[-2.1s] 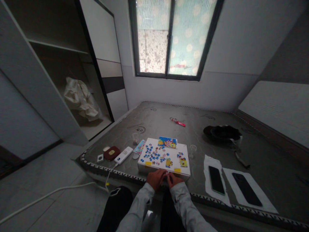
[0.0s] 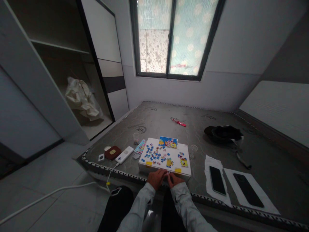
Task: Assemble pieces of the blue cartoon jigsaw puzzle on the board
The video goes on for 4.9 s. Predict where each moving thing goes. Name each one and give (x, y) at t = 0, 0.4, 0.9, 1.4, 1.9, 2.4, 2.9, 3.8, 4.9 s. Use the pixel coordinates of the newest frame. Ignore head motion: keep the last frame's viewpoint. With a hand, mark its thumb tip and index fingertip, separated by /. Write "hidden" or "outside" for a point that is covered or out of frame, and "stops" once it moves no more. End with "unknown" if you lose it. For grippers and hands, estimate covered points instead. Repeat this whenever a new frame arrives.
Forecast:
small pink jigsaw piece: (167, 172) (163, 167) (160, 166) hidden hidden hidden hidden hidden hidden
left hand: (166, 175)/(167, 172) (162, 170)/(163, 168) (161, 168)/(161, 166) (162, 168)/(161, 166) (162, 168)/(162, 166) (162, 168)/(162, 167) (161, 168)/(161, 168) (161, 170)/(164, 167) (163, 170)/(165, 165)

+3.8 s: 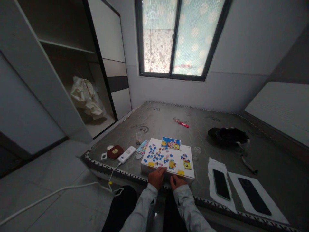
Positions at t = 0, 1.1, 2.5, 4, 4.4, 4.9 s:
left hand: (164, 171)/(167, 168) (166, 171)/(168, 167) (168, 177)/(172, 171) (170, 177)/(173, 169) stops

